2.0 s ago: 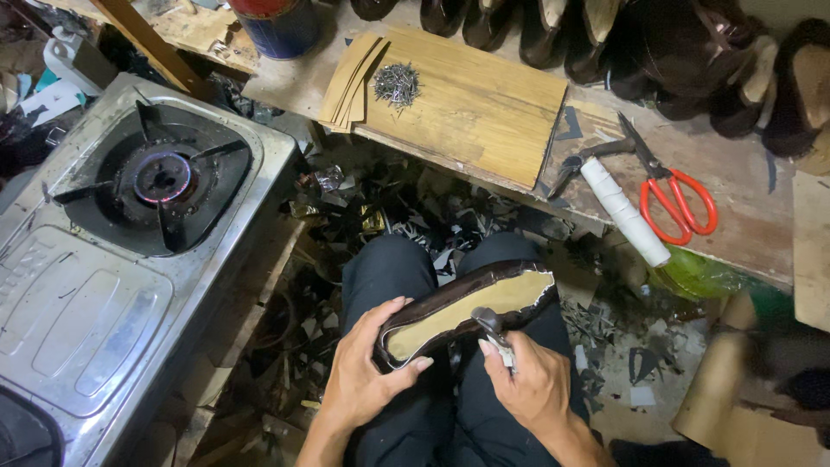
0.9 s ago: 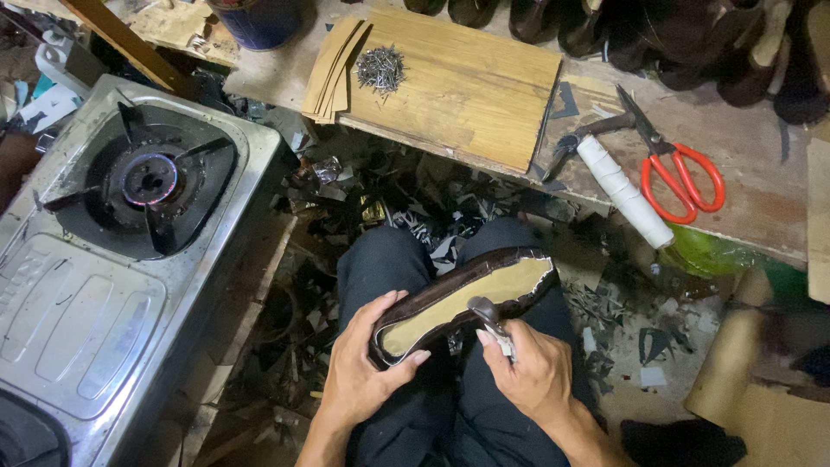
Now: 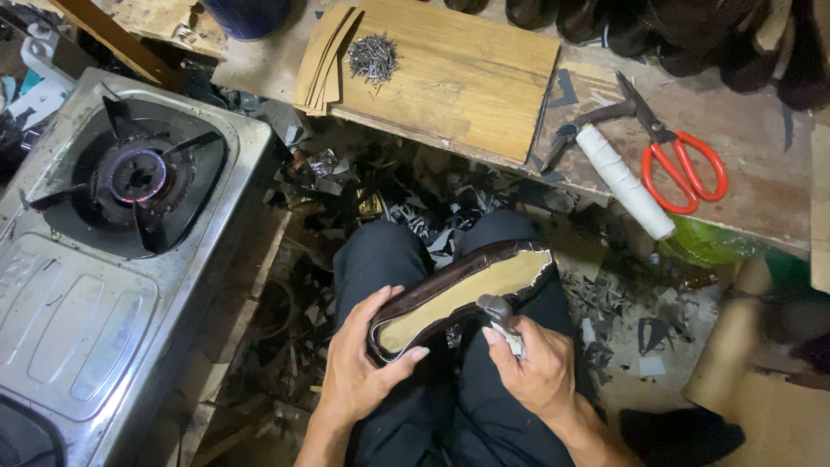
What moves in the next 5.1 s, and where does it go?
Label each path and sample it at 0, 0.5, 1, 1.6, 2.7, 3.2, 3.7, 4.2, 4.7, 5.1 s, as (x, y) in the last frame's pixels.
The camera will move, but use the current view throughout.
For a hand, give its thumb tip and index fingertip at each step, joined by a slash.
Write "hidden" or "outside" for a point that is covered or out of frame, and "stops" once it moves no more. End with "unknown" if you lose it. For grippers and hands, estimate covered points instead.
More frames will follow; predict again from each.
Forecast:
dark brown shoe on a last with tan insole: (463, 298) (462, 297) (462, 296) (462, 295) (525, 350) (124, 200) (93, 205) (101, 202) (305, 372) (449, 354)
metal pincers with white-wrapped handles: (506, 330) (503, 322) (559, 364) (488, 324) hidden (532, 323) (531, 318) (533, 316) (533, 315) (564, 326)
left hand: (420, 354)/(387, 287) (423, 349)/(390, 283) (424, 348)/(392, 283) (429, 350)/(396, 285) (504, 384)/(493, 321) (201, 276)/(119, 261) (142, 279)/(42, 226) (143, 282)/(42, 226) (311, 384)/(313, 297) (449, 337)/(393, 258)
right hand: (490, 330)/(502, 326) (486, 326)/(501, 327) (545, 366)/(545, 345) (486, 337)/(493, 330) (523, 330)/(525, 320) (520, 324)/(524, 314) (518, 310)/(527, 301) (519, 306)/(527, 298) (526, 319)/(530, 308) (559, 338)/(551, 309)

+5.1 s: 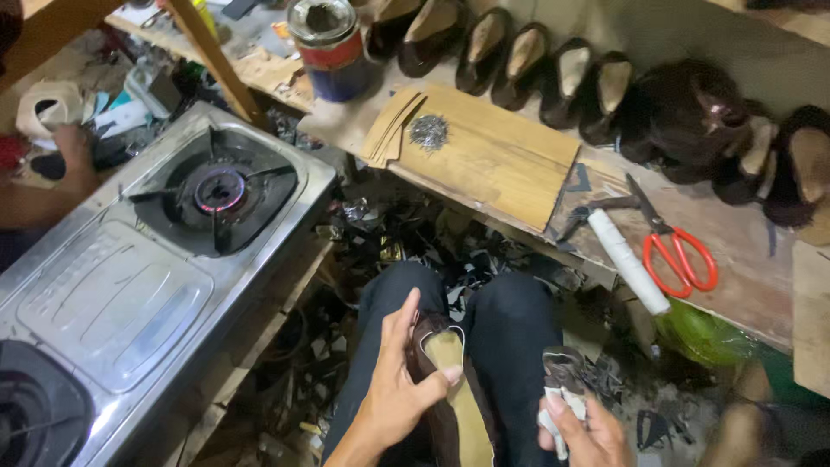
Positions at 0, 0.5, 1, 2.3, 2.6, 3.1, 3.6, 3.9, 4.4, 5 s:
dark brown shoe on a last with tan insole: (454, 396) (480, 407) (478, 417) (481, 424) (480, 427) (481, 423) (475, 423) (473, 428) (466, 412) (466, 409)
metal pincers with white-wrapped handles: (563, 396) (527, 390) (514, 382) (532, 388) (511, 390) (514, 390) (502, 397) (518, 402) (530, 412) (485, 400)
left hand: (455, 379)/(415, 296) (492, 395)/(478, 319) (485, 397)/(491, 331) (501, 369)/(497, 330) (487, 369)/(489, 333) (488, 360)/(488, 332) (483, 354)/(482, 343) (478, 357)/(479, 345) (448, 326)/(465, 336) (442, 327)/(459, 337)
right hand: (557, 406)/(552, 377) (547, 410)/(517, 359) (545, 416)/(517, 359) (540, 411)/(522, 361) (513, 414)/(514, 360) (523, 413)/(513, 385) (507, 419)/(509, 366) (513, 419)/(514, 402) (523, 407)/(531, 400) (492, 418)/(512, 402)

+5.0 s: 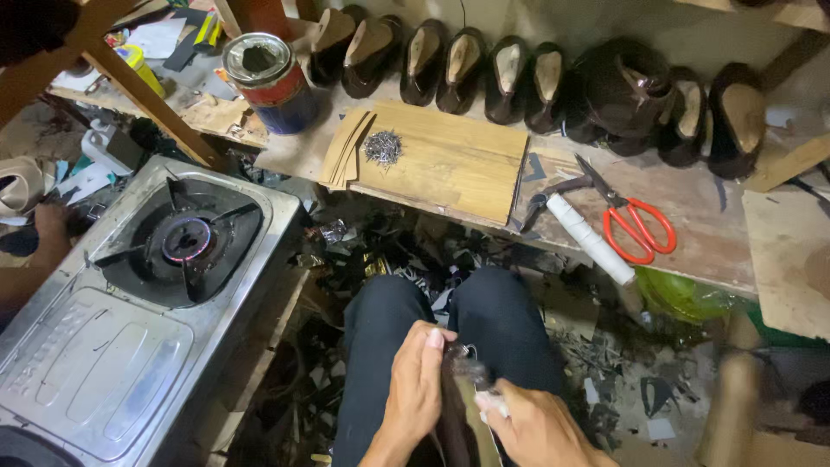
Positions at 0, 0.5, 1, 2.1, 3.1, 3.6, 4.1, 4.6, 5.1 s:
dark brown shoe on a last with tan insole: (464, 409) (426, 347) (435, 360) (430, 373) (429, 368) (420, 359) (435, 358) (434, 363) (416, 359)
metal pincers with white-wrapped handles: (486, 396) (461, 376) (474, 388) (474, 417) (453, 392) (447, 388) (449, 396) (445, 421) (455, 425)
left hand: (428, 332)/(447, 340) (395, 340)/(398, 317) (424, 377)/(422, 345) (426, 410)/(420, 364) (423, 413)/(417, 349) (411, 378)/(406, 341) (411, 384)/(412, 350) (411, 397)/(414, 365) (367, 387)/(374, 355)
right hand: (495, 413)/(513, 393) (457, 388)/(455, 381) (491, 410)/(466, 353) (487, 433)/(462, 438) (483, 415)/(447, 364) (465, 407)/(447, 356) (465, 423)/(448, 363) (446, 438)/(438, 394) (472, 445)/(456, 403)

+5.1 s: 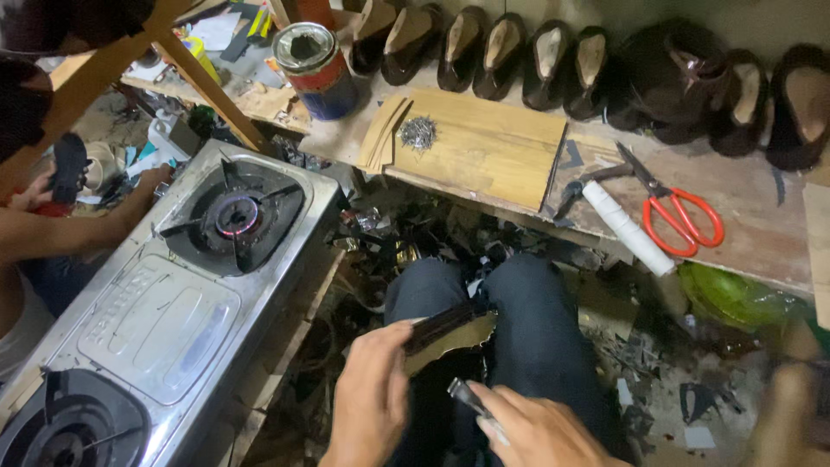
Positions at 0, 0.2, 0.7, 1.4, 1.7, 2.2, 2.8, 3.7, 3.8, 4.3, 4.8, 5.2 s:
dark brown shoe on a last with tan insole: (441, 337) (461, 328) (487, 313) (482, 315) (486, 319) (491, 319) stops
metal pincers with white-wrapped handles: (477, 407) (487, 415) (513, 437) stops
hammer with white-wrapped handle: (621, 221) (621, 221) (621, 221) (612, 210) (604, 372) (504, 376) (489, 349) (551, 370) (559, 371) (497, 335) (508, 391) (524, 394)
left hand: (393, 361)/(401, 330) (373, 336)/(389, 317) (447, 356)/(431, 306) (444, 355)/(435, 306) (455, 359)/(421, 302) (456, 354)/(425, 301) (462, 349)/(434, 298) (463, 348)/(432, 299) (464, 351)/(431, 301) (461, 359)/(429, 301) (457, 347)/(428, 298) (456, 350)/(428, 303)
right hand: (494, 429)/(480, 387) (552, 450)/(532, 420) (561, 423)/(537, 392) (600, 204)/(603, 173) (556, 345)/(569, 325) (484, 374)/(479, 330) (481, 373)/(476, 328) (520, 390)/(519, 373) (508, 383)/(509, 371) (498, 356)/(501, 331) (504, 386)/(496, 357) (508, 396)/(504, 364)

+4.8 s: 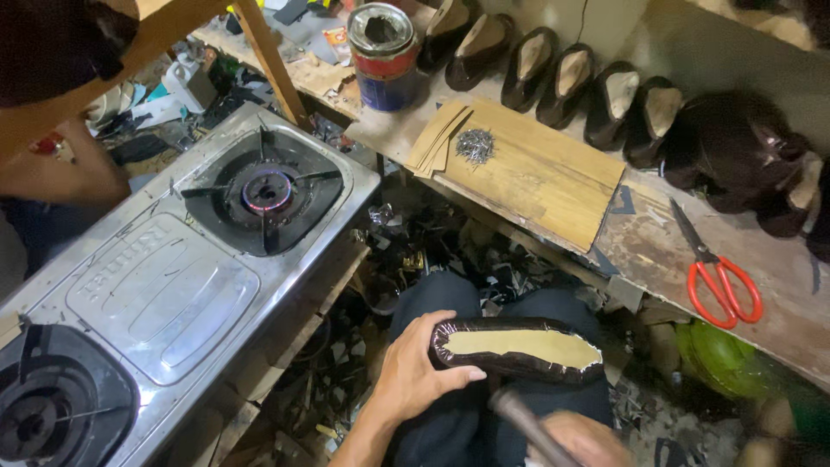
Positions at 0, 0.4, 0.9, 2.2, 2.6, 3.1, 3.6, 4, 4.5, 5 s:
dark brown shoe on a last with tan insole: (516, 348) (517, 349) (517, 349) (502, 353) stops
hammer with white-wrapped handle: (538, 438) (547, 442) (503, 398) (571, 385) (571, 387) (572, 402) (515, 445) (536, 448) (584, 422) (580, 419)
left hand: (474, 375)/(449, 316) (472, 377)/(449, 321) (469, 378)/(448, 319) (469, 386)/(436, 323) (468, 388)/(436, 324) stops
right hand: (518, 425)/(514, 393) (516, 434)/(517, 400) (489, 409)/(494, 375) (554, 389)/(558, 379) (554, 391)/(559, 384) (554, 409)/(571, 386) (521, 456)/(524, 417) (520, 448)/(536, 419) (553, 426)/(563, 404) (546, 422)/(557, 401)

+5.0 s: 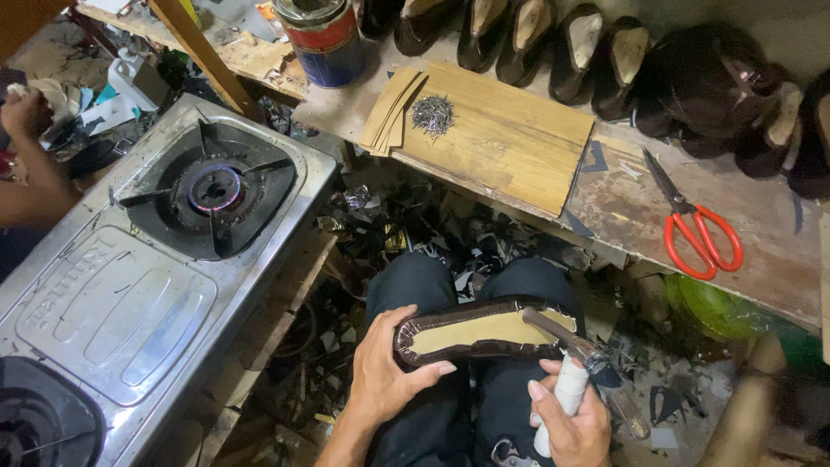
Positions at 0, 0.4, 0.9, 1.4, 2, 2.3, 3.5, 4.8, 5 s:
hammer with white-wrapped handle: (569, 383) (567, 380) (564, 380) (565, 382) (563, 383) (565, 384) (563, 383) (570, 377) (722, 454)
left hand: (449, 369)/(410, 306) (446, 368)/(407, 306) (445, 367)/(406, 307) (446, 369)/(407, 307) (445, 369)/(407, 307) (447, 369)/(408, 307) (443, 368)/(409, 308) (466, 373)/(463, 297) (466, 376)/(461, 299)
right hand: (537, 389)/(546, 367) (533, 388)/(542, 365) (530, 389)/(541, 365) (530, 388)/(541, 365) (529, 389)/(539, 366) (529, 390)/(539, 367) (527, 391)/(537, 367) (559, 402)/(572, 370) outside/(658, 449)

